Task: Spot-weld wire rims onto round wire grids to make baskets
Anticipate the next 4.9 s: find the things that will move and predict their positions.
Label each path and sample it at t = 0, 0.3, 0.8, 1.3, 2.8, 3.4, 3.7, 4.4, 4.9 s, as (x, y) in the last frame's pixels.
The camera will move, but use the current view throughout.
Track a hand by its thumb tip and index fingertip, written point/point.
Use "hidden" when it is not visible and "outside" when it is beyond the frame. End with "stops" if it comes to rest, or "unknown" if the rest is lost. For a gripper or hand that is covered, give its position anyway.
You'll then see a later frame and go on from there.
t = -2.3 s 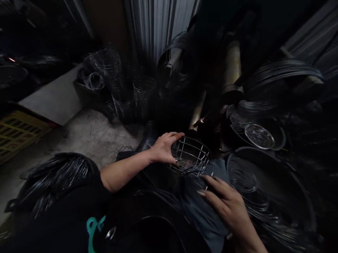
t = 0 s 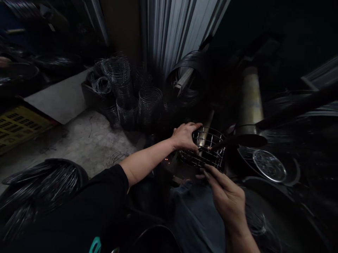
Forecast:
round wire basket: (208, 148) (204, 148) (189, 168) (192, 176) (203, 151) (201, 151) (185, 181) (198, 170) (202, 160)
short wire rods: (206, 172) (202, 184) (188, 201) (195, 189) (220, 162) (193, 190) (184, 193) (200, 183) (204, 170)
left hand: (201, 154)/(203, 125) (192, 161)/(188, 124) (174, 174)/(178, 142) (181, 185)/(185, 151) (194, 157)/(194, 129) (185, 163)/(181, 138) (175, 194)/(178, 153) (186, 180)/(187, 146) (191, 170)/(190, 138)
right hand: (206, 176)/(205, 165) (199, 187)/(198, 174) (189, 204)/(182, 194) (198, 194)/(191, 183) (218, 168)/(218, 156) (189, 200)/(185, 187) (184, 193)/(177, 192) (206, 187)/(197, 177) (208, 171)/(202, 165)

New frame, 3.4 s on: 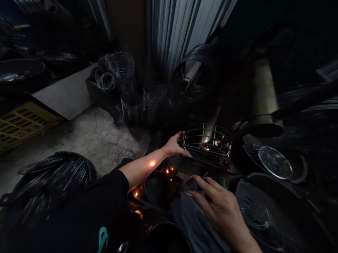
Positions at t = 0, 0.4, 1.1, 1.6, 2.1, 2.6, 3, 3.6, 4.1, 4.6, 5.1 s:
round wire basket: (206, 145) (192, 173) (204, 163) (208, 153) (209, 147) (206, 144) (198, 160) (197, 166) (207, 153) (208, 149) (209, 141)
short wire rods: (200, 181) (191, 184) (206, 175) (211, 163) (213, 154) (212, 170) (197, 200) (199, 180) (210, 163) (212, 155) (211, 166)
left hand: (190, 157)/(186, 133) (181, 186)/(184, 146) (192, 173)/(192, 140) (196, 163)/(196, 132) (201, 155)/(198, 127) (194, 157)/(186, 125) (182, 166)/(182, 137) (186, 177)/(187, 143) (194, 164)/(194, 133) (196, 157)/(195, 129) (199, 148)/(193, 121)
right hand: (195, 190)/(192, 178) (191, 184)/(184, 183) (212, 179)/(203, 170) (214, 164)/(208, 159) (218, 154)/(213, 147) (211, 176)/(209, 163) (190, 208)/(187, 193) (203, 184)/(195, 175) (215, 165)/(206, 159) (215, 155)/(209, 151) unknown

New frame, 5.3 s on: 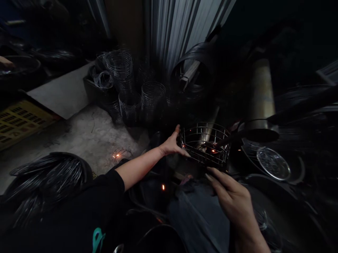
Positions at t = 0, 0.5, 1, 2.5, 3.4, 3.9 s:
round wire basket: (205, 144) (191, 167) (199, 165) (205, 145) (193, 179) (199, 169)
short wire rods: (209, 174) (189, 194) (199, 179) (209, 180) (188, 192) (200, 177)
left hand: (190, 155)/(183, 125) (178, 176)/(181, 144) (188, 175)/(190, 144) (191, 159)/(184, 128) (183, 191)/(188, 155) (189, 178)/(192, 147)
right hand: (208, 177)/(205, 166) (190, 194)/(185, 191) (203, 182)/(197, 174) (200, 184)/(200, 171) (187, 197)/(182, 199) (201, 185)/(196, 177)

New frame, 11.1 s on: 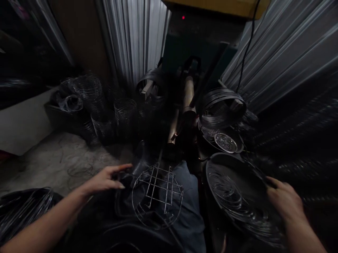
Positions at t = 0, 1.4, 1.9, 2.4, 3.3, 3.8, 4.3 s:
round wire basket: (158, 196) (163, 190) (158, 178) (165, 190) stops
left hand: (123, 184)/(131, 165) (142, 190)/(142, 162) (143, 199)/(144, 167) (140, 175)/(146, 161) (145, 172)/(151, 157) stops

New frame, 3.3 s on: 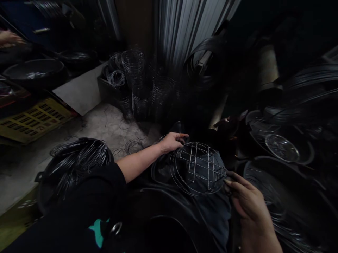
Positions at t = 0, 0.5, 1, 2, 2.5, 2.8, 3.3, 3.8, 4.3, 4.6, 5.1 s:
wire ring with two crossbars: (166, 149) (166, 149) (166, 149) (166, 149) (166, 149) (166, 149) (166, 149) (166, 149) (166, 149) (166, 149) (182, 121)
left hand: (182, 148)/(189, 136) (184, 145)/(190, 136) (184, 146)/(192, 137) (182, 152)/(193, 140) (174, 171)/(191, 144) (176, 149)/(184, 138) (182, 151)/(189, 135) (180, 152)/(189, 138) (169, 167)/(187, 143) (173, 162)/(191, 140) (171, 107)/(167, 93)
right hand: (225, 180)/(226, 173) (227, 181)/(228, 173) (225, 178)/(224, 172) (217, 185)/(221, 174) (210, 190)/(222, 176) (221, 188)/(225, 179) (220, 184)/(223, 174) (214, 183)/(217, 175) (209, 189)/(216, 174) (208, 189)/(217, 180) (234, 172)/(238, 166)

